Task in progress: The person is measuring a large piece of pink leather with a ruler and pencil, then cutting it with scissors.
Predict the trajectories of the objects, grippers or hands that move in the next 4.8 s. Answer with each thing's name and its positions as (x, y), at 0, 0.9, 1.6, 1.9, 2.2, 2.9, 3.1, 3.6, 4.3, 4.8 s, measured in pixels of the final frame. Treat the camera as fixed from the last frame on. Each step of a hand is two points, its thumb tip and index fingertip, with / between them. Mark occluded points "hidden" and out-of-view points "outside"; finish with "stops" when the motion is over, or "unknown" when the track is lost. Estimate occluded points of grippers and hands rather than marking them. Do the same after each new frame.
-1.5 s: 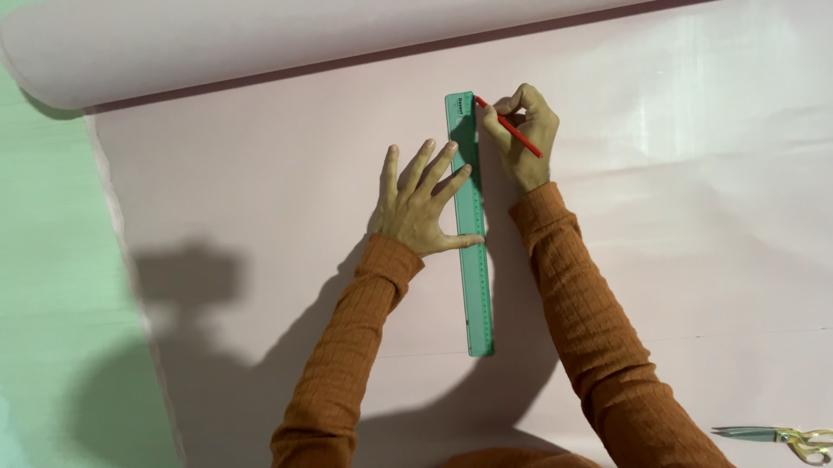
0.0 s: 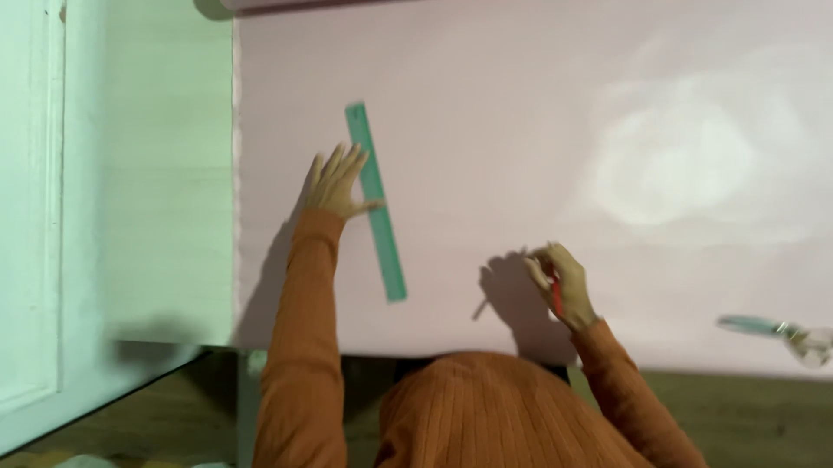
green plastic ruler: (375, 202) (408, 124) (409, 129) (411, 130) (409, 124) (410, 135) (409, 133) (408, 137) (300, 171) (299, 159)
red pencil: (556, 289) (440, 251) (441, 252) (444, 251) (466, 193) (452, 52) (452, 51) (451, 55) (548, 249) (512, 300)
left hand: (385, 206)/(365, 149) (417, 143)/(412, 81) (417, 139)/(411, 76) (418, 140)/(412, 76) (417, 142)/(412, 78) (418, 148)/(412, 85) (418, 147)/(411, 83) (415, 148)/(409, 84) (304, 180)/(281, 123) (305, 180)/(288, 137)
right hand: (534, 255)/(532, 254) (415, 240)/(440, 235) (415, 240)/(441, 239) (418, 241)/(444, 239) (467, 163)/(458, 169) (436, 35)/(446, 43) (437, 34)/(447, 43) (438, 36)/(448, 48) (529, 223)/(533, 222) (495, 277)/(499, 273)

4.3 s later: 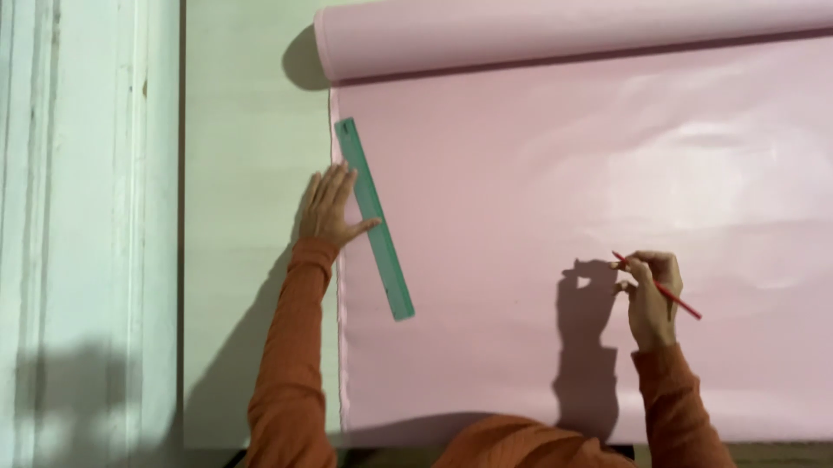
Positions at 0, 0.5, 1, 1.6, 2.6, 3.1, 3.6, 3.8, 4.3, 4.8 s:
green plastic ruler: (374, 216) (369, 203) (360, 198) (344, 195) (342, 193) (343, 196) (341, 188) (341, 187) stops
red pencil: (657, 286) (617, 340) (592, 363) (374, 341) (373, 341) (386, 202) (376, 106) (373, 107) (369, 103) (380, 96)
left hand: (380, 225)/(352, 167) (376, 224)/(356, 180) (367, 218)/(360, 182) (354, 222)/(348, 183) (355, 227)/(347, 185) (355, 229)/(346, 183) (350, 220)/(343, 177) (349, 220)/(343, 177) (348, 217)/(342, 175) (353, 214)/(346, 171)
right hand: (632, 260)/(636, 259) (594, 316)/(597, 311) (572, 333)/(576, 329) (370, 330)/(353, 306) (370, 329)/(355, 303) (372, 182)/(378, 178) (361, 91)/(371, 99) (359, 91)/(368, 100) (355, 85)/(365, 95) (364, 80)/(373, 90)

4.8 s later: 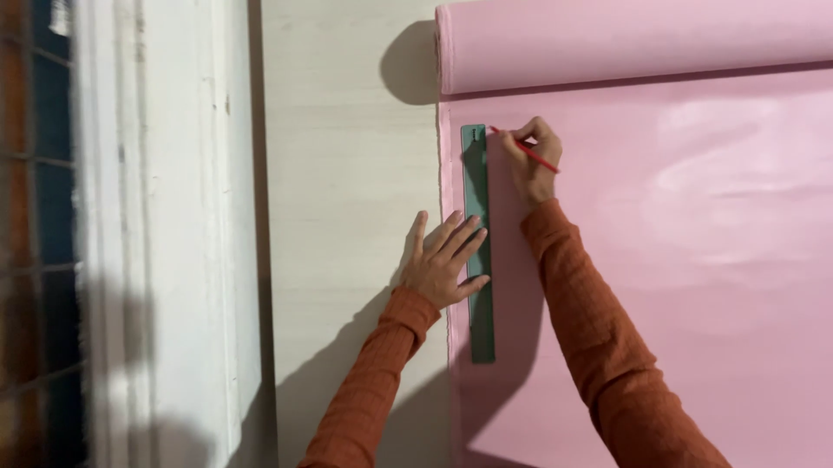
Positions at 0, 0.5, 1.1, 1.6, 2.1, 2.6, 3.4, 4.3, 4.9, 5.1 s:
green plastic ruler: (478, 243) (483, 246) (624, 296) (724, 181) (780, 140) (805, 133) (804, 129) (809, 135) (768, 167) (706, 158)
red pencil: (525, 149) (593, 437) (717, 421) outside (827, 204) outside outside outside outside outside
left hand: (487, 279)/(482, 232) (495, 278)/(482, 232) (621, 341)/(617, 288) (719, 234)/(698, 191) (753, 198)/(741, 145) (748, 189)/(727, 137) (747, 184)/(731, 131) (750, 189)/(736, 137) (717, 209)/(700, 168) (656, 204)/(638, 162)
right hand: (505, 130)/(517, 142) (569, 410)/(579, 424) (693, 394)/(698, 402) outside (832, 183)/outside outside outside outside outside outside

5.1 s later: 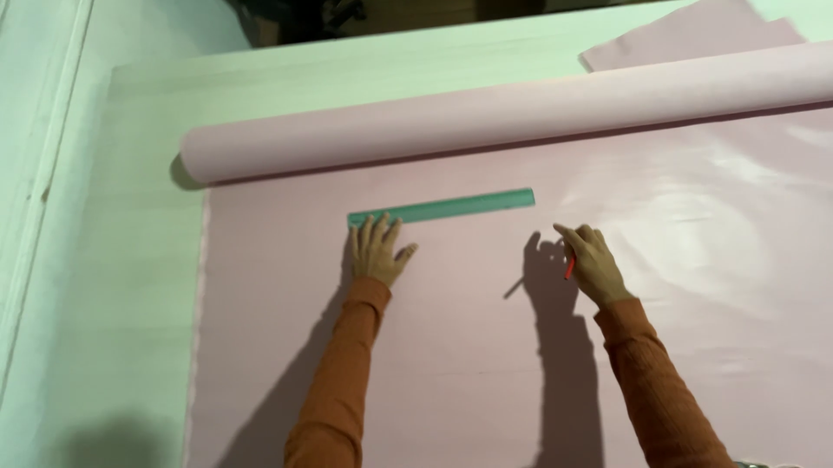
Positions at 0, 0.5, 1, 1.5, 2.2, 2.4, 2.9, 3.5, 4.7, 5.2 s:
green plastic ruler: (442, 208) (421, 207) (422, 202) (422, 201) (425, 200) (429, 200) (427, 205) (412, 268) (363, 221) (361, 220)
red pencil: (573, 256) (517, 240) (517, 237) (516, 236) (381, 183) (374, 186) (546, 185) (660, 303) (454, 243) (455, 242)
left hand: (416, 246)/(398, 219) (394, 255)/(374, 215) (397, 256)/(376, 210) (396, 254)/(375, 207) (396, 256)/(373, 217) (396, 260)/(373, 228) (400, 258)/(380, 211) (386, 315)/(369, 285) (341, 272)/(318, 233) (339, 272)/(315, 231)
right hand: (566, 245)/(558, 229) (511, 228)/(501, 206) (512, 227)/(505, 199) (519, 223)/(503, 197) (365, 187)/(370, 183) (361, 192)/(365, 188) (538, 188)/(538, 184) (643, 288)/(639, 280) (451, 235)/(435, 212) (456, 233)/(438, 213)

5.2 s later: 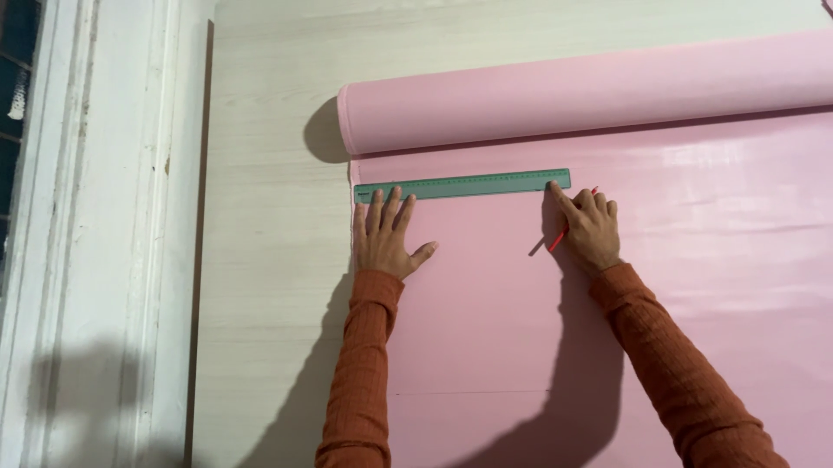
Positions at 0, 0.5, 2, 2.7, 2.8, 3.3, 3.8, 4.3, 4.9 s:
green plastic ruler: (462, 186) (465, 183) (468, 182) (524, 316) (540, 362) outside outside outside outside
red pencil: (573, 220) (575, 217) (493, 154) outside (819, 436) (673, 459) outside outside outside
left hand: (436, 246)/(410, 196) (437, 244)/(412, 193) (443, 241)/(416, 190) (476, 346)/(466, 317) (490, 391)/(479, 358) outside/(495, 464) outside outside/(506, 457) outside/(569, 441)
right hand: (572, 209)/(556, 183) (571, 207)/(556, 179) (480, 166)/(485, 158) outside (795, 414)/(803, 409) (657, 447)/(663, 439) outside outside outside

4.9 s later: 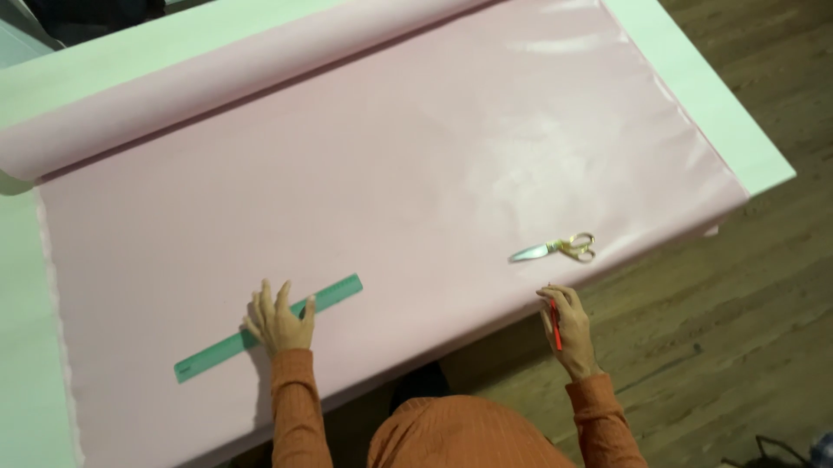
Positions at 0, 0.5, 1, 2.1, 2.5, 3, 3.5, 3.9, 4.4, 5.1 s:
green plastic ruler: (269, 328) (270, 287) (270, 287) (270, 287) (270, 287) (270, 287) (270, 287) (270, 287) (264, 264) (301, 248)
red pencil: (554, 325) (592, 258) (653, 272) (601, 198) (581, 187) (571, 172) (565, 166) (567, 165) (533, 258) (526, 233)
gold-handled scissors: (554, 248) (554, 248) (554, 248) (554, 248) (554, 248) (554, 248) (554, 248) (554, 248) (501, 243) (490, 275)
partly unrolled roll of pink leather: (377, 189) (377, 189) (385, 204) (395, 212) (395, 190) (399, 169) (395, 165) (393, 176) (404, 174) (404, 174)
left hand: (314, 299)/(288, 283) (390, 137)/(378, 116) (347, 27)/(318, 11) (361, 130)/(349, 70) (334, 107)/(342, 59) (332, 97)/(330, 43) (351, 96)/(327, 23) (355, 211)/(326, 177) (289, 275)/(256, 261) (387, 259)/(358, 240)
right hand: (542, 303)/(541, 291) (580, 245)/(577, 237) (641, 251)/(637, 249) (592, 188)/(594, 172) (577, 186)/(573, 156) (567, 175)/(562, 143) (557, 167)/(556, 139) (555, 156)/(553, 145) (513, 255)/(514, 234) (518, 240)/(510, 227)

